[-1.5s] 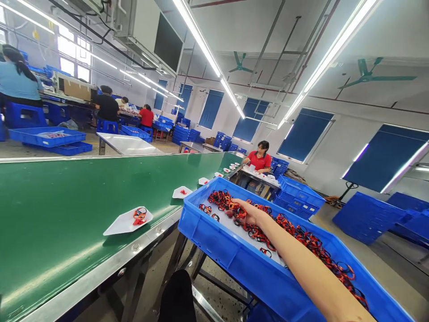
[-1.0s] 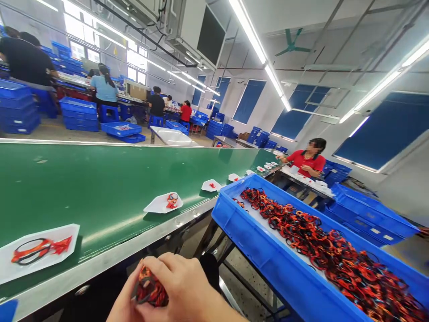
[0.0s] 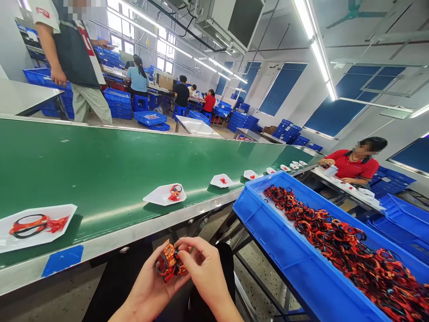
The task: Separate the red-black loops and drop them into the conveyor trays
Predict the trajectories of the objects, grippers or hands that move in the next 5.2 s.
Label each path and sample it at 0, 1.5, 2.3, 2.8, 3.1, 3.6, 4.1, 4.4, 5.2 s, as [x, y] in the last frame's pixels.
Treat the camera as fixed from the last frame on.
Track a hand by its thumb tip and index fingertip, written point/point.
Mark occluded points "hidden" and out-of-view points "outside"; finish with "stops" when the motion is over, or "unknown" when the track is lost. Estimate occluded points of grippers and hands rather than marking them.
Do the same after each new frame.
first bunch of red-black loops: [170, 262] [151, 255] [154, 261] [153, 259] [152, 259] [145, 258] [154, 262] [155, 268] [154, 267]
red-black loop: hidden [192, 185] [162, 190] stops
red-black loop: hidden hidden [166, 235] [182, 222] [184, 224] [205, 183] [195, 186] stops
red-black loop: hidden hidden hidden hidden hidden hidden [166, 241] [171, 248] [178, 241]
left hand: [174, 247]/[177, 244] [151, 242]/[160, 230] [155, 244]/[164, 231] [154, 244]/[163, 232] [153, 245]/[163, 232] [145, 244]/[155, 230] [153, 244]/[164, 231] [158, 247]/[166, 234] [157, 246]/[166, 234]
right hand: [182, 253]/[176, 246] [198, 191]/[194, 189] [178, 249]/[174, 244] [195, 224]/[190, 229] [198, 223]/[192, 229] [210, 184]/[208, 187] [181, 244]/[180, 250] [188, 243]/[188, 251] [190, 237]/[184, 244]

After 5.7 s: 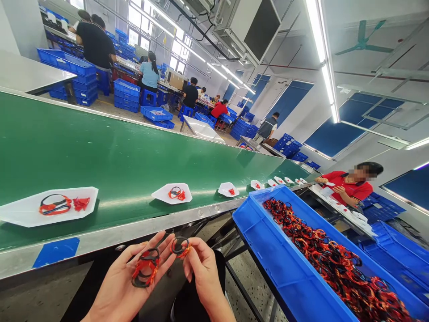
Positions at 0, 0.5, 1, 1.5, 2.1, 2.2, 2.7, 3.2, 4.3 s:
first bunch of red-black loops: [145, 267] [147, 265] [148, 264] [155, 264] [156, 273] [157, 275] [154, 277] [159, 261] [179, 249]
red-black loop: [180, 247] [190, 228] [208, 191] stops
red-black loop: hidden hidden hidden [169, 257] [177, 253] [179, 254] [180, 256] [223, 188] [215, 191]
left hand: [151, 246]/[161, 232] [151, 245]/[160, 234] [150, 243]/[158, 235] [162, 249]/[164, 243] [169, 255]/[172, 248] [170, 256]/[173, 253] [168, 253]/[173, 253] [158, 243]/[168, 240] [161, 245]/[177, 241]
right hand: [188, 245]/[182, 247] [197, 226]/[192, 227] [183, 242]/[181, 227] [177, 254]/[175, 266] [185, 249]/[176, 260] [185, 249]/[174, 262] [180, 255]/[172, 264] [224, 186]/[221, 189] [185, 249]/[180, 254]

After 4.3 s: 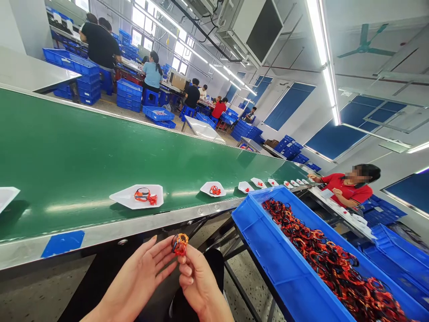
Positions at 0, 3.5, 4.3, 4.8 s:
first bunch of red-black loops: [180, 244] [211, 193] stops
red-black loop: hidden hidden [202, 282] [200, 263]
left hand: [162, 239]/[177, 236] [160, 304]/outside [157, 300]/[176, 304] unknown
right hand: [185, 244]/[180, 250] outside [212, 280]/[194, 292] [209, 260]/[196, 266]

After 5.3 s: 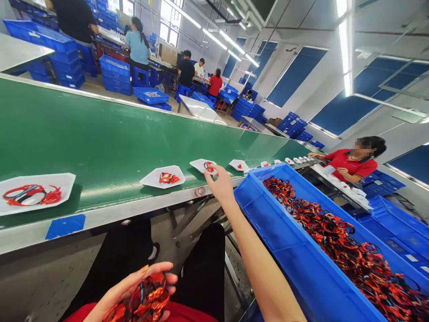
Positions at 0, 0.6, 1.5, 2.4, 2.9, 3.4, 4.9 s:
second bunch of red-black loops: hidden [142, 315] [140, 314] [140, 301] [139, 291] [139, 293] hidden
red-black loop: [210, 167] [30, 183] stops
red-black loop: hidden [181, 284] [177, 279] [211, 170] [22, 193] stops
right hand: [206, 176]/[206, 171] [185, 280]/[185, 288] [185, 275]/[185, 284] [213, 170]/[210, 173] [167, 285]/[163, 269] [153, 310]/[151, 284] [219, 174]/[224, 169]

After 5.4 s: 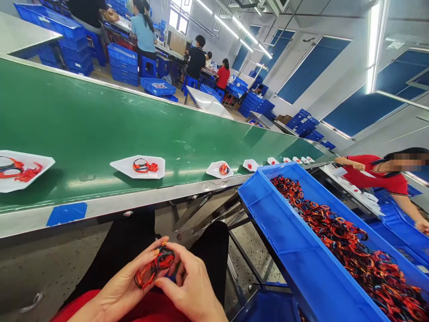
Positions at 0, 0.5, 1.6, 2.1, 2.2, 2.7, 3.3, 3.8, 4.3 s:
second bunch of red-black loops: [155, 267] [150, 272] [147, 263] [145, 273] [145, 275] [148, 271] [147, 273] [150, 269] [148, 260]
red-black loop: hidden [173, 253] [231, 165] stops
red-black loop: hidden hidden hidden [164, 255] [167, 260] [180, 246] [172, 247] [172, 243] [239, 158]
left hand: [160, 253]/[164, 239] [162, 255]/[164, 245] [158, 250]/[161, 240] [159, 250]/[164, 249] [159, 250]/[163, 253] [163, 251]/[170, 245] [162, 249]/[167, 247] [161, 246]/[167, 246] [155, 242]/[165, 237]
right hand: [159, 282]/[164, 249] [178, 252]/[172, 260] [224, 173]/[229, 168] [166, 274]/[163, 246] [165, 273]/[162, 251] [190, 242]/[181, 245] [185, 244]/[170, 250] [174, 247]/[168, 247] [232, 162]/[232, 159]

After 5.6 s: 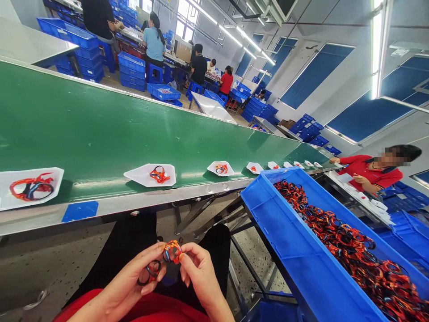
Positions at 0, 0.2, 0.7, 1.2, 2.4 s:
second bunch of red-black loops: [150, 271] [150, 270] [154, 253] [157, 244] [167, 248]
red-black loop: [172, 252] [173, 252] [233, 168] [245, 165] [245, 165]
left hand: [165, 247]/[172, 246] [165, 245]/[173, 246] [157, 242]/[162, 237] [156, 233]/[166, 229] [167, 251]/[170, 244]
right hand: [180, 253]/[177, 256] [180, 251]/[176, 255] [233, 169]/[232, 169] [206, 200]/[203, 195] [178, 256]/[166, 250]

